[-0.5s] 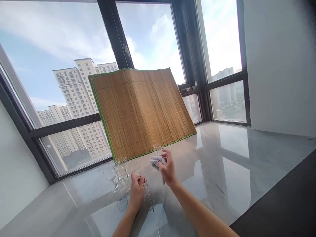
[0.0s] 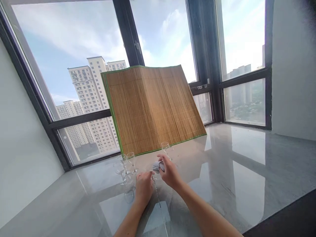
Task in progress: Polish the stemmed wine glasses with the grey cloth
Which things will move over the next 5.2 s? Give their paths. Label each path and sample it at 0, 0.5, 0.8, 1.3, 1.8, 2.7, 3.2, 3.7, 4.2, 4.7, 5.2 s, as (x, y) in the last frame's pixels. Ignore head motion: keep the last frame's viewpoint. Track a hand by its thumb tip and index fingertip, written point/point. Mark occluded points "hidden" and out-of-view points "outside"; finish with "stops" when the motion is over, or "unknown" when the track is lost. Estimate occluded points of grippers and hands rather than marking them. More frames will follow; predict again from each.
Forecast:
grey cloth: (159, 167) (165, 160) (163, 164) (158, 172) (160, 162) (155, 177) (155, 176) (156, 175) (171, 172) (173, 167) (174, 169)
clear stemmed wine glass: (154, 174) (157, 172) (154, 171) (151, 174) (139, 166) (150, 168) (147, 165) (153, 161) (158, 173) (169, 159) (173, 164)
left hand: (149, 181)/(155, 176) (155, 178)/(158, 177) (150, 177)/(152, 175) (147, 178)/(150, 179) (147, 168)/(148, 173) (155, 176)/(157, 178) (157, 176)/(159, 171) (158, 177)/(161, 178) (155, 174)/(158, 173) (156, 175)/(160, 176) (136, 170)/(138, 166)
right hand: (162, 169)/(157, 158) (168, 161)/(169, 151) (165, 165)/(164, 154) (161, 172)/(160, 160) (162, 163)/(162, 155) (156, 174)/(155, 161) (157, 174)/(154, 160) (160, 172)/(159, 162) (171, 168)/(177, 163) (173, 162)/(180, 158) (174, 164)/(181, 158)

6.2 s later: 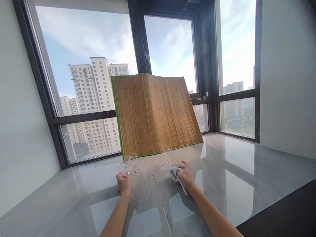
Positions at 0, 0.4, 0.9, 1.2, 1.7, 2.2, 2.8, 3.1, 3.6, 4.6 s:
grey cloth: (176, 174) (176, 172) (153, 176) (162, 175) (156, 180) (163, 172) (158, 180) (156, 181) (161, 174) (162, 175)
clear stemmed wine glass: (123, 171) (133, 167) (149, 174) (154, 180) (152, 173) (151, 176) (151, 177) (151, 178) (133, 165) (154, 168)
left hand: (126, 175)/(122, 171) (137, 173)/(136, 165) (141, 176)/(146, 176) (146, 177)/(151, 178) (146, 178)/(148, 175) (144, 176)/(148, 176) (143, 176)/(148, 172) (144, 177)/(149, 173) (140, 168)/(141, 169) (156, 173)/(156, 183)
right hand: (177, 171)/(181, 162) (178, 174)/(180, 164) (158, 180)/(152, 168) (166, 177)/(164, 165) (159, 180)/(160, 167) (166, 174)/(166, 165) (158, 180)/(160, 169) (157, 183)/(157, 172) (162, 172)/(167, 164) (162, 172)/(167, 166)

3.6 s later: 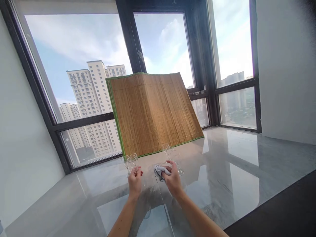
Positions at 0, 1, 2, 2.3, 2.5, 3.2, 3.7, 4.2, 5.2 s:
grey cloth: (161, 172) (163, 173) (164, 171) (163, 171) (163, 171) (161, 178) (158, 179) (161, 174) (161, 178)
clear stemmed wine glass: (133, 165) (153, 167) (158, 158) stops
clear stemmed wine glass: (135, 161) (135, 161) (135, 161) (135, 161) (135, 163) (154, 175) (149, 169) (155, 183) (152, 181)
left hand: (140, 168)/(142, 168) (156, 172)/(157, 182) unknown
right hand: (162, 171)/(167, 162) (162, 170)/(167, 164) (166, 174)/(165, 165) (166, 174)/(165, 166) (166, 173)/(165, 166) (166, 183)/(160, 171) (164, 182)/(161, 163) (167, 176)/(163, 162) (165, 179)/(164, 164)

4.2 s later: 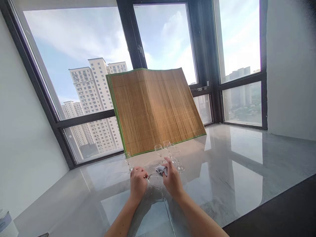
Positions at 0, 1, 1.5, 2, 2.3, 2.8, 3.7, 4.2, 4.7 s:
grey cloth: (161, 170) (161, 174) (162, 174) (159, 173) (161, 172) (159, 174) (157, 168) (154, 176) (153, 176)
clear stemmed wine glass: (155, 180) (152, 178) (154, 175) (152, 171) (138, 167) (140, 167) hidden hidden (160, 160)
left hand: (143, 176)/(148, 178) (141, 177)/(146, 179) (144, 175)/(149, 170) (145, 174)/(148, 174) (147, 167)/(152, 168) (149, 169)/(153, 173) unknown
right hand: (167, 173)/(163, 158) (165, 176)/(164, 161) (164, 176)/(163, 162) (160, 171)/(163, 161) (160, 171)/(164, 161) (163, 175)/(161, 164) (164, 171)/(162, 162) (161, 172)/(160, 165) (161, 174)/(159, 166)

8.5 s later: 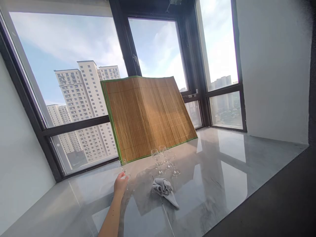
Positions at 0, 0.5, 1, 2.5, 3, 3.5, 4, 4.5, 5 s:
grey cloth: (163, 189) (163, 189) (163, 189) (142, 177) (147, 172) (145, 177) (141, 181) (145, 175) (145, 176)
clear stemmed wine glass: (124, 169) (124, 169) (127, 171) (138, 180) (138, 178) (136, 182) (135, 186) (139, 180) (139, 181)
left hand: (127, 176)/(124, 173) (128, 177)/(127, 174) (130, 176)/(130, 179) (130, 184)/(135, 184) (127, 185)/(132, 182) (131, 184)/(132, 188) (128, 188)/(130, 190) (131, 182)/(133, 184) (131, 185)/(134, 187)

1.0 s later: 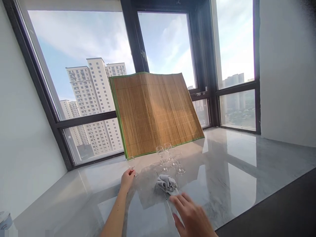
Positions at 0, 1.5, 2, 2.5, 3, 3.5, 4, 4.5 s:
grey cloth: (167, 184) (147, 172) (152, 168) (149, 173) (146, 175) (150, 170) (150, 171) (146, 176)
clear stemmed wine glass: (132, 165) (143, 174) (143, 173) (141, 177) (139, 180) (144, 174) (144, 176) (141, 178)
left hand: (135, 171)/(135, 174) (136, 178)/(140, 178) (133, 178)/(137, 176) (136, 178)/(137, 182) (133, 181)/(135, 183) (136, 176)/(138, 178) (136, 179)/(139, 180) (137, 178)/(138, 181)

